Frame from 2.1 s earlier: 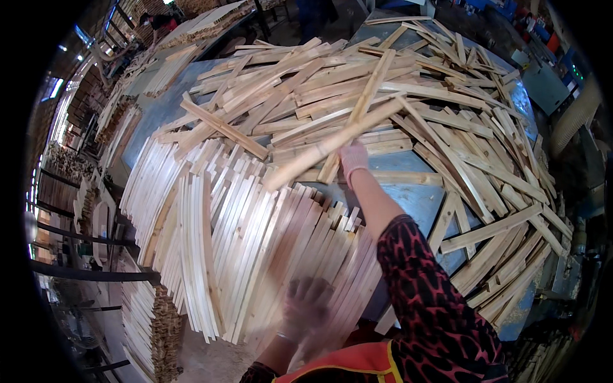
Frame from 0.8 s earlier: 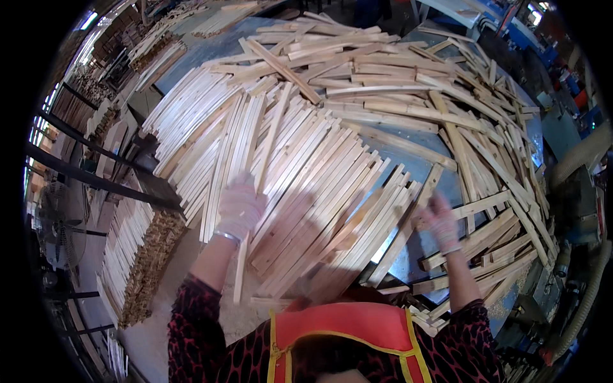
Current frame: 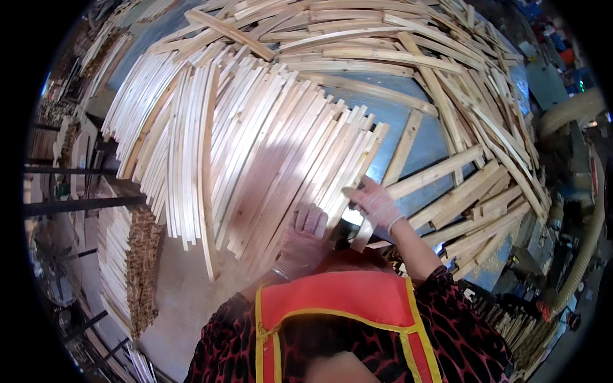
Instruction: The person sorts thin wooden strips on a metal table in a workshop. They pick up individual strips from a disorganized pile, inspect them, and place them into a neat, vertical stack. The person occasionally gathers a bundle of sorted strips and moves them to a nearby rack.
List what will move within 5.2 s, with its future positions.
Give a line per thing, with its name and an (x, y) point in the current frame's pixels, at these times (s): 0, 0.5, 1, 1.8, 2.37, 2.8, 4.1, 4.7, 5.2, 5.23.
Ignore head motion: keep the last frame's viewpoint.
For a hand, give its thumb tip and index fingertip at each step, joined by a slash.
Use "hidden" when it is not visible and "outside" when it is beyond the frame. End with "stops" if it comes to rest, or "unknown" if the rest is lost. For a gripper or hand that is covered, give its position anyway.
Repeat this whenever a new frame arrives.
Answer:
pale wooden strip: (433, 173) (421, 207) (384, 209) (400, 174) (367, 167) (360, 165) (244, 92) hidden hidden hidden
flat wooden strip: (374, 91) (374, 91) (374, 91) (374, 91) (374, 91) (374, 91) (374, 91) (296, 86) (290, 80) (286, 86)
tan wooden strip: hidden hidden hidden hidden hidden hidden (327, 105) (332, 122) (311, 117) (310, 118)
left hand: (328, 243)/(324, 216) (339, 242)/(347, 221) (346, 228)/(353, 212) (344, 223)/(351, 202) (354, 233)/(349, 224) (349, 228)/(348, 222) (221, 140)/(223, 123) (220, 138)/(223, 119) (241, 147)/(242, 123) (244, 154)/(245, 129)
right hand: (351, 187)/(362, 181) (416, 196)/(437, 187) (371, 215)/(391, 197) (393, 184)/(406, 166) (353, 200)/(360, 187) (353, 205)/(361, 185) (246, 116)/(261, 100) (349, 124)/(358, 105) (309, 142)/(326, 125) (301, 141)/(318, 127)

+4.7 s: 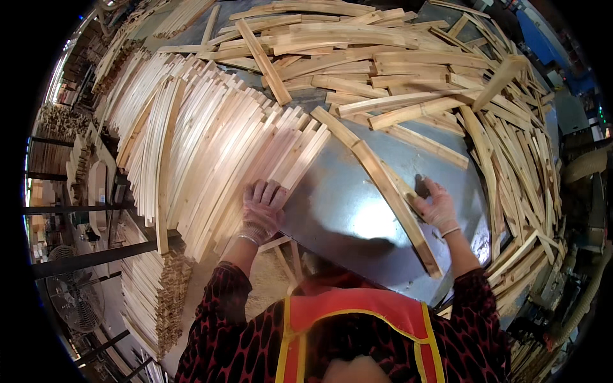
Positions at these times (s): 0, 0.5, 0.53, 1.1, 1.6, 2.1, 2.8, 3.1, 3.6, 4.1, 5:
flat wooden strip: (354, 146) (353, 145) (350, 154) (333, 186) (301, 169) hidden hidden hidden hidden hidden hidden
tan wooden strip: (400, 206) (385, 205) (385, 208) (359, 198) (311, 178) hidden hidden hidden hidden hidden hidden
pale wooden strip: (417, 111) (417, 111) (417, 111) (417, 111) (438, 109) (304, 179) (169, 143) (170, 161) hidden hidden hidden
flat wooden strip: hidden hidden hidden hidden hidden hidden (485, 149) (483, 152) (364, 170) (307, 191) (294, 200)
long pale wooden strip: hidden hidden hidden hidden hidden hidden hidden hidden (509, 174) (400, 203) (170, 153)
tan wooden strip: hidden hidden hidden hidden hidden hidden hidden hidden (464, 149) (464, 149) (456, 159)
left hand: (280, 212)/(282, 192) (305, 225)/(305, 198) (309, 233)/(308, 206) (317, 235)/(309, 221) (293, 219)/(286, 198) (306, 219)/(309, 202) (178, 167)/(169, 151) (286, 168)/(279, 139) (373, 198)/(370, 193) (305, 230)/(294, 201) (198, 178)/(187, 153)
right hand: (414, 203)/(421, 180) (378, 227)/(392, 204) (372, 227)/(385, 206) (341, 213)/(348, 208) (418, 106)/(417, 109) (359, 223)/(351, 207) (418, 212)/(413, 212) (487, 157)/(472, 151) (497, 171)/(503, 169) (396, 203)/(398, 195) (461, 204)/(476, 195)

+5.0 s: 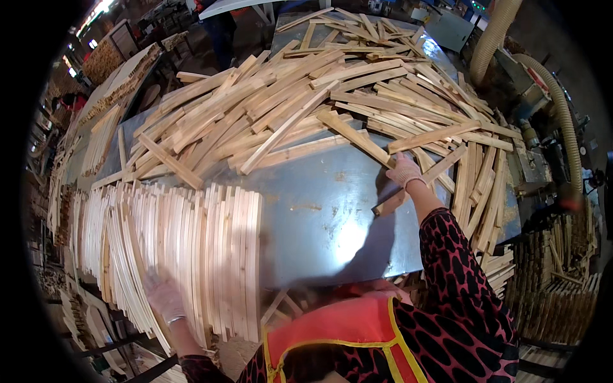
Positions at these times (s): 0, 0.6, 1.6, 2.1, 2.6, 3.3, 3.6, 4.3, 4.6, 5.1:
tan wooden strip: (362, 142) (300, 203) (264, 229) hidden hidden hidden hidden hidden hidden hidden
orange-brown wooden strip: (433, 136) (383, 147) (268, 232) (279, 238) (238, 214) (491, 275) (478, 282) hidden hidden hidden
flat wooden strip: (424, 177) (424, 177) (424, 177) (359, 182) (263, 237) hidden hidden hidden hidden hidden
flat wooden strip: hidden hidden (370, 165) (370, 165) (370, 165) (370, 165) (370, 165) (370, 165) (434, 217) (325, 242)
pale wooden strip: hidden hidden hidden hidden hidden (360, 131) (352, 131) (358, 202) (294, 236) (270, 238)
left hand: (171, 280)/(152, 263) (315, 227)/(293, 215) (274, 273)/(264, 255) (304, 296)/(279, 282) (265, 279)/(249, 266) (333, 173)/(328, 142) (337, 169)/(337, 141) (359, 222)/(357, 218) (295, 284)/(284, 269) (276, 273)/(259, 256)
right hand: (388, 172)/(396, 156) (398, 143)/(391, 131) (340, 235)/(328, 220) (342, 166)/(346, 159) (268, 244)/(267, 238) (486, 275)/(489, 274) (479, 283)/(479, 285) (505, 273)/(508, 274) (435, 227)/(446, 212) (320, 250)/(324, 243)

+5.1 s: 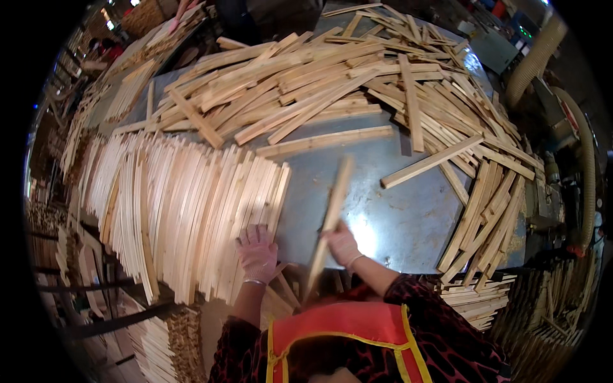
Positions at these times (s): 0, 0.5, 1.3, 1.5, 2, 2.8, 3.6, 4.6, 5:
flat wooden strip: (329, 225) (278, 219) hidden hidden hidden hidden hidden hidden hidden
long pale wooden strip: (326, 141) (326, 143) (276, 188) (289, 207) (279, 233) hidden hidden hidden hidden
tan wooden strip: (431, 161) (431, 161) (431, 161) (407, 212) (351, 186) (300, 210) hidden hidden hidden
knotty wooden strip: hidden hidden (428, 138) (428, 138) (357, 135) (308, 209) hidden hidden hidden
knotty wooden strip: hidden hidden (523, 151) (523, 151) (523, 151) (523, 151) (365, 153) (309, 201) (309, 208)
tan wooden strip: hidden hidden hidden hidden hidden hidden (498, 144) (498, 144) (391, 201)
yellowish wooden strip: hidden hidden hidden hidden hidden hidden hidden (377, 110) (388, 160)
left hand: (274, 246)/(261, 226) (276, 239)/(264, 216) (327, 205)/(300, 178) (300, 230)/(292, 230) (332, 238)/(315, 210) (310, 262)/(293, 240) (297, 244)/(287, 226) (297, 246)/(293, 226) (352, 227)/(340, 209)
right hand: (322, 233)/(328, 227) (341, 148)/(346, 130) (335, 235)/(338, 206) (385, 226)/(383, 207) (390, 148)/(385, 134) (305, 243)/(310, 232) (361, 198)/(363, 187) (401, 143)/(407, 125) (411, 175)/(393, 173)

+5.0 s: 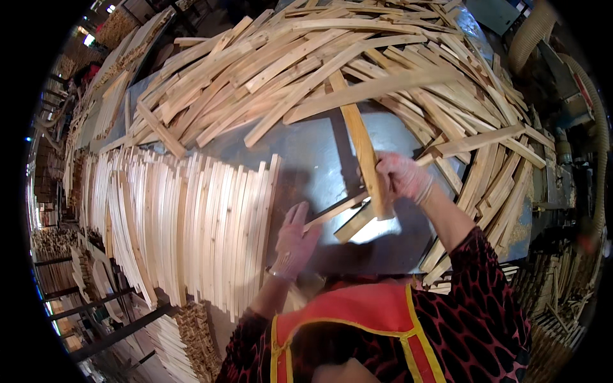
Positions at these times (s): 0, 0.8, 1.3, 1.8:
tan wooden strip: (356, 199) (362, 187) (362, 187) (366, 190)
yellowish wooden strip: (362, 144) (319, 203) (338, 129) (334, 98)
flat wooden strip: hidden (371, 106) (381, 96) (387, 99)
flat wooden strip: hidden (452, 171) (452, 171) (423, 164)
left hand: (318, 226)/(305, 206) (306, 249)/(307, 238) (326, 147)/(318, 130) (334, 245)/(323, 219)
right hand: (379, 167)/(361, 163) (385, 147)/(381, 127) (369, 97)/(371, 84) (412, 163)/(423, 139)

